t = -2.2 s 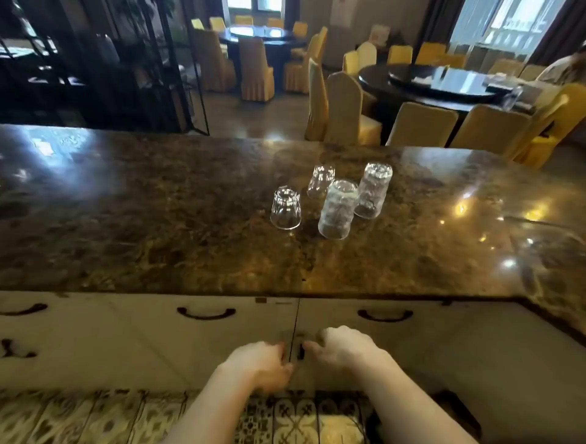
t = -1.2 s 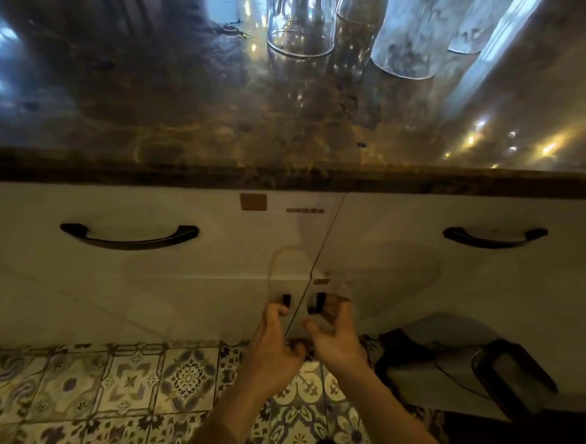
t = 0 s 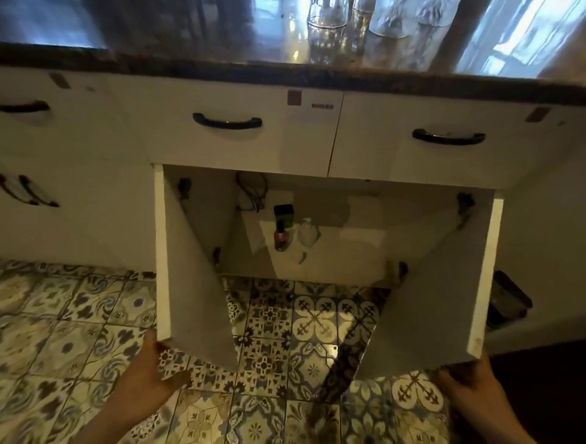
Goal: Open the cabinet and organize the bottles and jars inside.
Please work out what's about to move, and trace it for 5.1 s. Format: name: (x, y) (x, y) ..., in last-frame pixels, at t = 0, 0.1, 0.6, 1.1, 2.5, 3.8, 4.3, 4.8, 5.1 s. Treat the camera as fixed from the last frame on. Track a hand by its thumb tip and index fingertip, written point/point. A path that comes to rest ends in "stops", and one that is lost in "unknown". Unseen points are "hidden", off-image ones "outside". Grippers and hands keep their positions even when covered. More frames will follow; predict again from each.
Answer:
white cabinet door: (190, 275) (181, 277) (199, 259) stops
left hand: (192, 374)/(169, 331) (172, 380)/(150, 340) (157, 384)/(124, 376) (297, 282)/(277, 248) (310, 272)/(290, 237) (285, 254)/(275, 233) (275, 255)/(268, 237) (285, 246)/(270, 229) (286, 244)/(279, 231)
right hand: (427, 365)/(455, 338) (432, 372)/(463, 343) (367, 388)/(382, 379) (337, 293)/(351, 267) (423, 303)/(431, 272) (306, 254)/(310, 234) (293, 255)/(297, 239) stops

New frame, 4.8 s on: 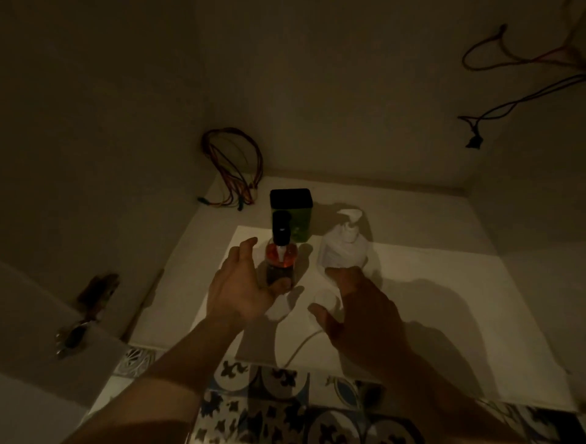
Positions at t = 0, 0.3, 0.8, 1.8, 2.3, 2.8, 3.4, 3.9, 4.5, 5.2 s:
red bottle with black pump: (281, 256) (277, 250) (205, 223) (197, 206) (197, 213) stops
small white pill bottle: (325, 302) (325, 302) (322, 305) (312, 302) (237, 266) (182, 242) (189, 243) (185, 243) (185, 243) hidden
white pump bottle: (343, 249) (343, 249) (343, 249) (343, 249) (343, 249) (343, 249) (343, 249) (342, 254) (296, 266) (212, 269)
left hand: (290, 281)/(255, 236) (292, 276)/(277, 242) (216, 245)/(205, 221) (210, 219)/(172, 196) (251, 287)/(243, 262) (202, 250)/(183, 245) (209, 254)/(187, 246) (261, 294)/(239, 262) (302, 290)/(287, 228) (201, 286)/(208, 241)
right hand: (310, 307)/(327, 269) (304, 313)/(323, 268) (315, 324)/(316, 289) (306, 319)/(307, 287) (230, 275)/(238, 250) (288, 284)/(294, 273) (326, 284)/(338, 292) (332, 266)/(359, 228) (296, 280)/(308, 243) (254, 274)/(265, 242)

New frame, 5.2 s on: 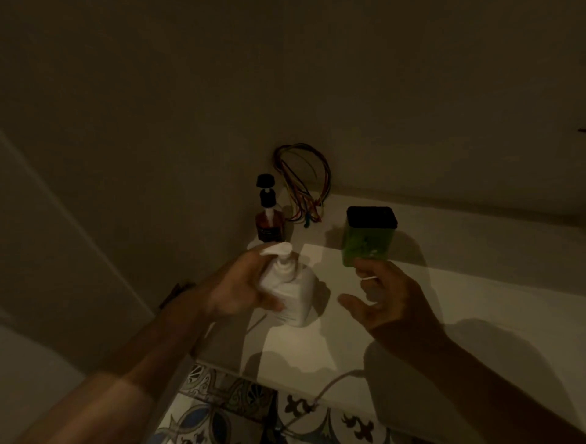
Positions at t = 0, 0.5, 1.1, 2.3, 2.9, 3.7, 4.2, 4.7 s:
white pump bottle: (289, 288) (260, 276) (257, 269) (251, 258) stops
green tin with black lid: (368, 235) (368, 235) (368, 235) (353, 263) (252, 313) (248, 308) (231, 297) (231, 297)
left hand: (278, 307)/(286, 258) (249, 296)/(258, 254) (256, 299)/(242, 251) (347, 277)/(347, 229) (247, 334)/(260, 277) (242, 316)/(243, 259) (312, 336)/(291, 269) (409, 324)/(374, 277)
right hand: (340, 300)/(352, 264) (365, 299)/(375, 271) (379, 278)/(390, 254) (355, 281)/(364, 231) (251, 333)/(269, 279) (239, 328)/(270, 264) (304, 330)/(328, 291) (430, 340)/(444, 305)

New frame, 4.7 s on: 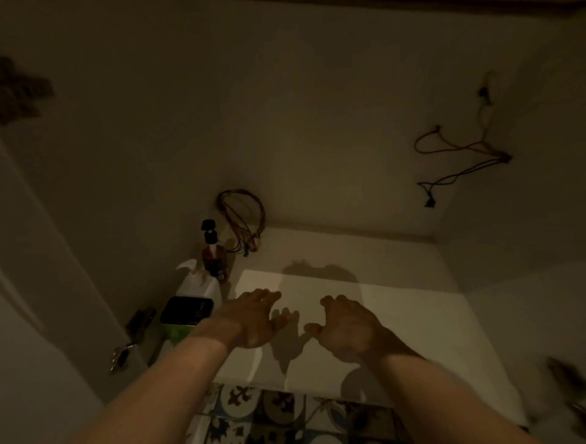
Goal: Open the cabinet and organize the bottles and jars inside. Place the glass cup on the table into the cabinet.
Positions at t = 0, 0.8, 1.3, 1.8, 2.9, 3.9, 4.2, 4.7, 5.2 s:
left hand: (292, 314)/(279, 289) (365, 302)/(325, 280) unknown
right hand: (307, 323)/(322, 303) (389, 297)/(407, 289) unknown

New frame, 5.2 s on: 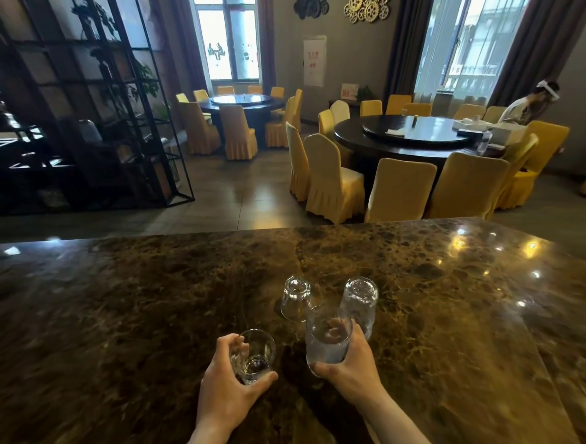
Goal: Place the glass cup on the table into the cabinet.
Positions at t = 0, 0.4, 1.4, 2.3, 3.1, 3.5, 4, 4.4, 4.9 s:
short clear glass: (296, 298) (296, 298) (303, 302) (179, 336) (194, 360) (197, 363) (202, 368) stops
tall frosted glass: (359, 305) (359, 305) (354, 310) (354, 305) (389, 327) (383, 340) stops
left hand: (280, 384)/(243, 340) (282, 380)/(245, 338) (296, 312)/(314, 275) (199, 345)/(176, 311) (219, 384)/(194, 339) (223, 390)/(197, 342) (227, 395)/(199, 348) (227, 394)/(193, 343) (230, 393)/(182, 339)
right hand: (306, 369)/(326, 324) (305, 370)/(327, 325) (364, 313)/(337, 258) (354, 310)/(354, 278) (367, 339)/(390, 313) (359, 365)/(387, 326) (355, 364)/(384, 321) (357, 367)/(391, 327) (236, 414)/(251, 369)

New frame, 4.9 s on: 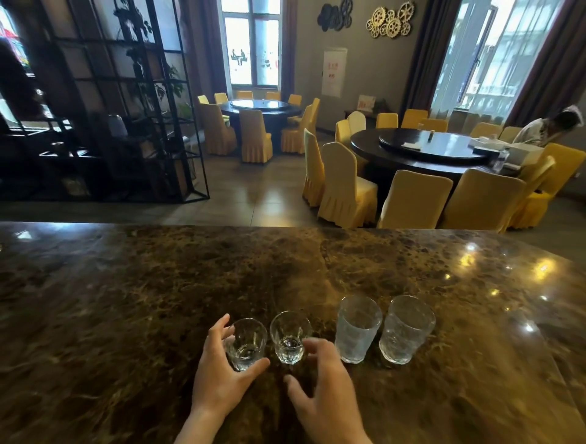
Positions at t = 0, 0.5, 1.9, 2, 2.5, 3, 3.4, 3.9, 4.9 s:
short clear glass: (290, 337) (291, 332) (289, 316) (289, 316) (289, 316) (289, 316) (289, 316) (289, 316) (280, 320)
short clear glass: (245, 344) (246, 360) (304, 383) (304, 383) (304, 383) (304, 383) (304, 383) (304, 383) (289, 375)
tall frosted glass: (357, 329) (357, 329) (357, 329) (360, 327) (352, 310) (359, 302) (361, 299) (355, 303) (355, 303)
tall frosted glass: (406, 330) (406, 330) (406, 330) (407, 328) (398, 352) (357, 360) (357, 359) (362, 360) (365, 352)
left hand: (271, 365)/(228, 315) (271, 384)/(239, 333) (392, 343)/(378, 273) (383, 336)/(372, 275) (369, 315)/(360, 272) (373, 312)/(364, 271) (376, 314)/(363, 266) (275, 310)/(263, 280) (320, 388)/(273, 334)
right hand: (282, 380)/(296, 342) (279, 343)/(305, 302) (408, 328)/(444, 281) (394, 337)/(427, 282) (391, 366)/(404, 309) (348, 373)/(361, 312) (344, 373)/(365, 310) (350, 351)/(355, 327) (268, 338)/(276, 284)

